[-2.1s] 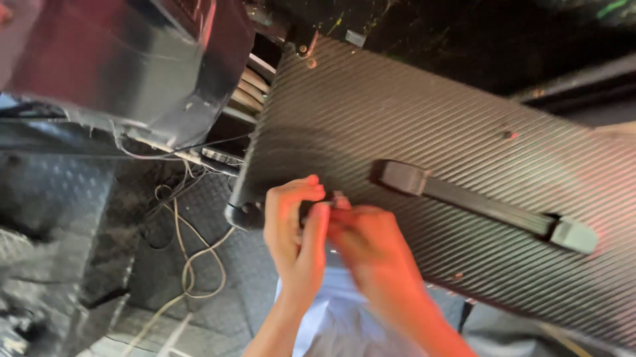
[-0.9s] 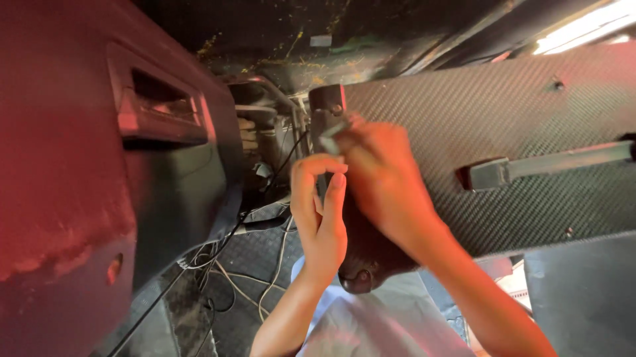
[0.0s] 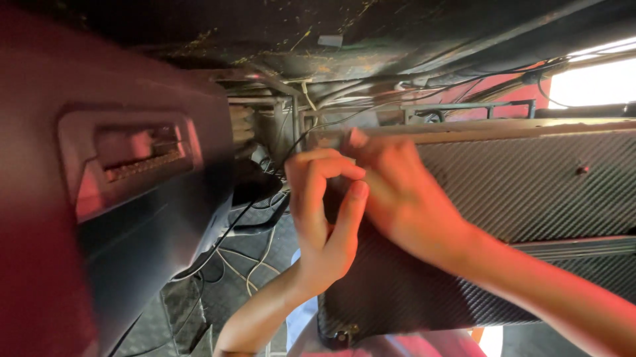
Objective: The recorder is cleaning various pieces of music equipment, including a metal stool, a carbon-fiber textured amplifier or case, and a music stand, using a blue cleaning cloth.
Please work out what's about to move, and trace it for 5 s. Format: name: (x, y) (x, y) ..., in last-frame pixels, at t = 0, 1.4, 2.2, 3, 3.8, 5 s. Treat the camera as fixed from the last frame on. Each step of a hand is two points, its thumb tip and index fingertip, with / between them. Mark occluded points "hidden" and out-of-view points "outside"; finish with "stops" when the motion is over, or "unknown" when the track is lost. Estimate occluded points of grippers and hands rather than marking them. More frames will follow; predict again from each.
blue-grey cleaning cloth: (354, 142) (456, 160) (414, 241) hidden (439, 274) (464, 274)
left hand: (361, 184)/(353, 174) (429, 193)/(418, 165) (416, 249)/(411, 227) (414, 283)/(406, 256) (437, 277)/(433, 254) (457, 274)/(444, 233)
right hand: (369, 200)/(357, 176) (467, 213)/(448, 189) (417, 271)/(423, 252) (430, 286)/(426, 267) (458, 293)/(450, 289) (475, 287)/(467, 272)

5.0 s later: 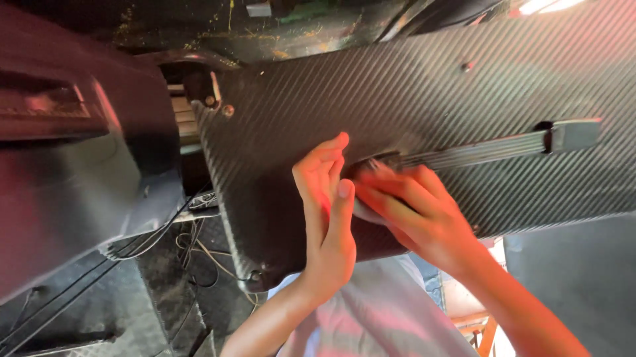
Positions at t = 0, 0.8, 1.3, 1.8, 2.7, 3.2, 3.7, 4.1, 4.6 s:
blue-grey cleaning cloth: (370, 193) (441, 103) (450, 85) (383, 167) (392, 159) (395, 206) (565, 251) outside outside
left hand: (344, 183)/(334, 147) (405, 116)/(387, 90) (420, 103)/(395, 67) (350, 132)/(341, 116) (376, 176)/(358, 143) (416, 252)/(404, 217) (575, 266)/(572, 223) outside (592, 225)/(589, 198)
right hand: (388, 209)/(365, 186) (480, 109)/(455, 74) (473, 79)/(458, 69) (412, 174)/(390, 156) (404, 171)/(404, 149) (386, 235)/(396, 217) (564, 253)/(574, 235) outside outside

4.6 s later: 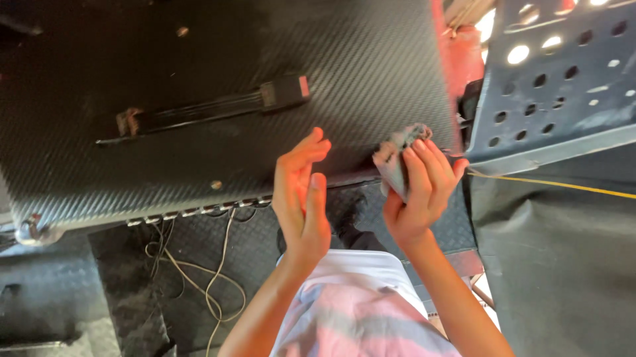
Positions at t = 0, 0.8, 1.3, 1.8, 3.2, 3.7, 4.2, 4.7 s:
blue-grey cleaning cloth: (397, 159) (85, 201) (84, 191) (98, 201) (535, 171) (516, 215) (502, 201) (430, 98)
left hand: (317, 172)/(318, 147) outside/(15, 215) outside/(4, 220) (70, 244)/(84, 220) (511, 176)/(514, 161) (520, 236)/(519, 223) (500, 222)/(507, 212) (494, 131)/(478, 111)
right hand: (396, 173)/(408, 151) (95, 214)/(80, 203) (107, 195)/(93, 184) (98, 241)/(88, 224) (617, 170)/(532, 131) (532, 225)/(502, 182) (508, 214)/(496, 177) (436, 109)/(431, 85)

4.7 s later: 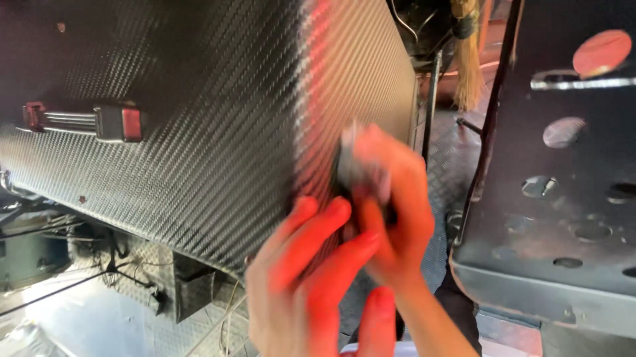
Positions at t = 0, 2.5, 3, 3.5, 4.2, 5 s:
blue-grey cleaning cloth: (358, 169) hidden hidden (462, 303) (311, 350) outside
black perforated music stand: (566, 169) (566, 169) (566, 169) (566, 169) (566, 169) (413, 194)
left hand: (387, 278)/(358, 238) (382, 5)/outside (375, 127)/(362, 90) outside/(349, 277) outside outside

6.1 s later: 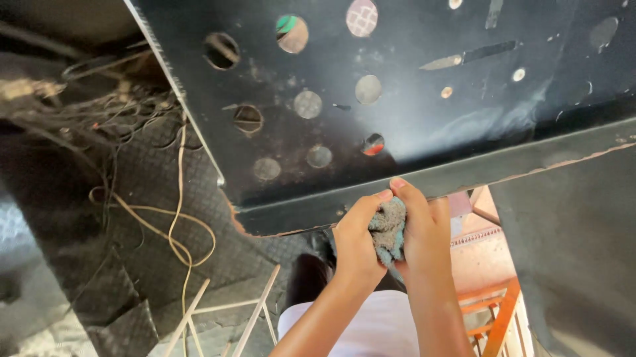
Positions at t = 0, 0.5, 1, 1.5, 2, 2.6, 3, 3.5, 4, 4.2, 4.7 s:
blue-grey cleaning cloth: (388, 228) (372, 247) (249, 252) (164, 201) (166, 190) (160, 131) (157, 112) (107, 94) (402, 132) outside hidden
black perforated music stand: (427, 84) (413, 99) (293, 89) (168, 82) (159, 70) (171, 9) outside outside stops
left hand: (378, 196)/(385, 200) (361, 215)/(371, 219) (244, 225)/(252, 225) (156, 187)/(158, 182) (160, 180)/(164, 173) (139, 115)/(141, 113) (116, 102)/(130, 102) (79, 116)/(108, 93) (357, 158)/(365, 24) outside unknown
right hand: (400, 181)/(403, 182) (384, 202)/(387, 216) (244, 215)/(247, 210) (146, 165)/(146, 164) (143, 153)/(160, 155) (149, 89)/(157, 87) (140, 71)/(163, 84) (89, 82)/(94, 55) (413, 174)/(423, 110) outside unknown

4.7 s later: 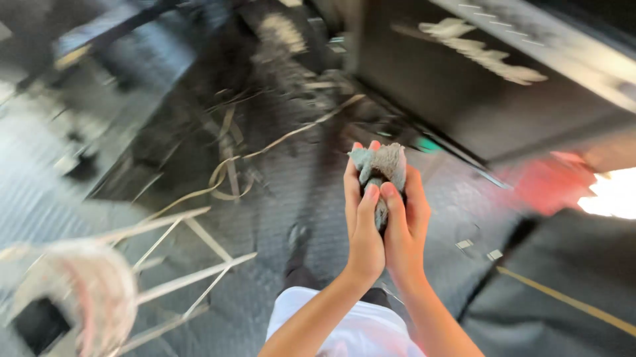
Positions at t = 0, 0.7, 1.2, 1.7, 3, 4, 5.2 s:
blue-grey cleaning cloth: (379, 177) (119, 114) (73, 41) outside (164, 46) (159, 48) (153, 49)
left hand: (373, 185)/(359, 146) (102, 127)/(108, 101) (62, 49)/(69, 39) outside (154, 42)/(157, 50) (157, 51)/(159, 55) (146, 47)/(149, 52)
right hand: (388, 186)/(384, 167) (126, 120)/(122, 109) (76, 41)/(71, 32) outside (162, 43)/(161, 49) (157, 44)/(160, 47) (157, 48)/(161, 56)

